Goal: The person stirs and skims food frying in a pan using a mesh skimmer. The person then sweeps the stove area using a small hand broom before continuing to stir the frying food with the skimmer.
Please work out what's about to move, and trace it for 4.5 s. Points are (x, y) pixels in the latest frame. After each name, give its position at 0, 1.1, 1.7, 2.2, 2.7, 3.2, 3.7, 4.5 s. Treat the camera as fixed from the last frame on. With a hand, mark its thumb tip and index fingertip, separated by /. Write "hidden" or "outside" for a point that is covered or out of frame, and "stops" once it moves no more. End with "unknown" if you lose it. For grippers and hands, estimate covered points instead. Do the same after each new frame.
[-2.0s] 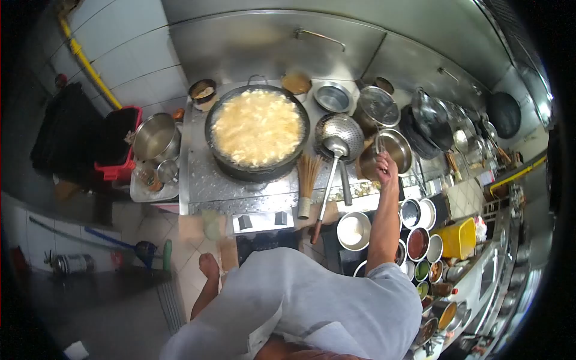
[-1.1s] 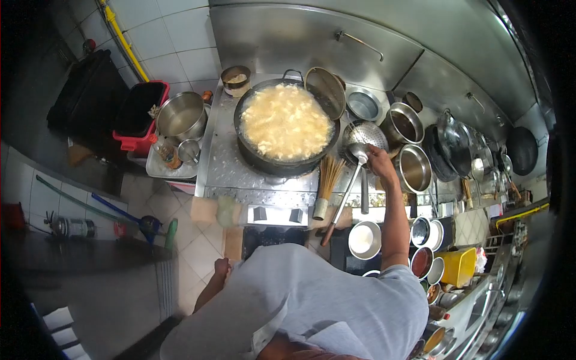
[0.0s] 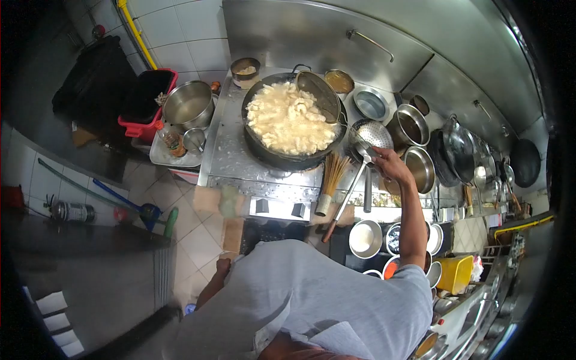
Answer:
long-handled wire mesh skimmer: (320, 98) (303, 101) (304, 106) (303, 110) (295, 111) (262, 90) (270, 89) (296, 87)
right hand: (375, 160)/(372, 148) (371, 201)/(372, 184) (407, 165)/(398, 149) (396, 119)/(380, 113) (385, 124)/(369, 121) (353, 144)/(340, 131) (329, 151)/(324, 139) (364, 121)/(355, 113)

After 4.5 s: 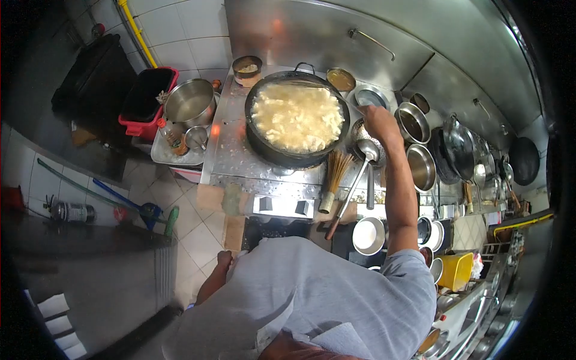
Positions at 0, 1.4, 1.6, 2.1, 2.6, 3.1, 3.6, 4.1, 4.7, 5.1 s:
long-handled wire mesh skimmer: (301, 85) (295, 125) (311, 97) (339, 93) (336, 101) (317, 111) (314, 116) (327, 113) (317, 91) (314, 79)
right hand: (369, 118)/(360, 111) (381, 193)/(377, 179) (370, 184)/(370, 170) (368, 162)/(369, 146) (370, 162)/(367, 148) (362, 164)/(355, 153) (351, 172)/(345, 160) (363, 181)/(362, 167) (364, 176)/(364, 154) (359, 174)/(361, 151)

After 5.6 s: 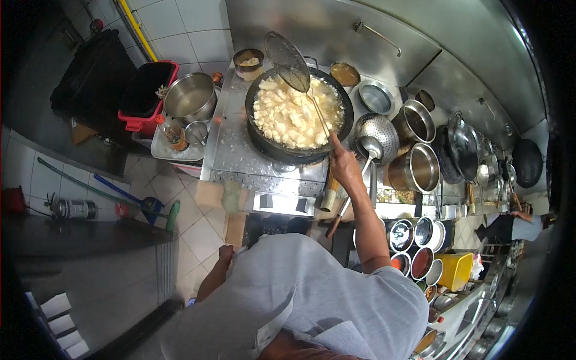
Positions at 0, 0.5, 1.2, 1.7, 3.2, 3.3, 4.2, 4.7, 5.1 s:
long-handled wire mesh skimmer: (288, 63) (278, 79) (271, 101) (275, 88) (306, 92) (313, 99) (302, 105) (340, 86) (340, 97)
right hand: (334, 154)/(333, 133) (333, 156)/(327, 132) (342, 187)/(337, 163) (326, 170)/(320, 147) (395, 147)/(386, 134) (403, 151)/(395, 137) (366, 186)/(365, 174) (371, 160)/(374, 149) (387, 187)/(391, 174)

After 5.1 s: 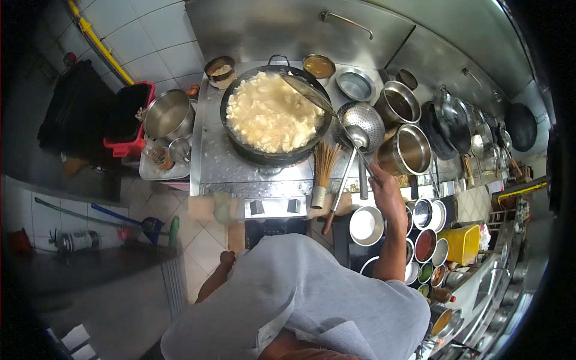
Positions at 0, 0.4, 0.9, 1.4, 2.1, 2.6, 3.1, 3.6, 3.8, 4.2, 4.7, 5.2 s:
long-handled wire mesh skimmer: (308, 94) (307, 78) (294, 88) (267, 104) (254, 92) (388, 86) (406, 103) stops
left hand: (235, 256)/(232, 255) (233, 242)/(235, 246) (235, 254)/(233, 258) (233, 251)/(234, 255) (234, 251)/(234, 256) (236, 254)/(232, 251) (272, 227)/(276, 230) (300, 249)/(292, 251) (284, 261)/(276, 264) (250, 298)/(248, 295) (248, 306)/(246, 304) (256, 305)/(254, 303)
right hand: (371, 179)/(374, 164) (364, 179)/(366, 166) (364, 186)/(364, 172) (340, 196)/(341, 182) (317, 182)/(318, 170) (381, 162)/(383, 154) (419, 167)/(410, 162) (323, 217)/(313, 217) (292, 238)/(291, 237) (300, 266)/(302, 268) (296, 271)/(297, 273) (298, 271)/(301, 273)

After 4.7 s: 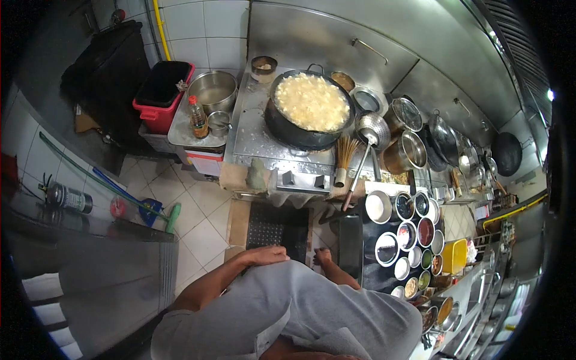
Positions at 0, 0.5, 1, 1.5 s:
left hand: (288, 257)/(282, 260) (296, 256)/(290, 260) (310, 247)/(300, 250) (313, 238)/(304, 242)

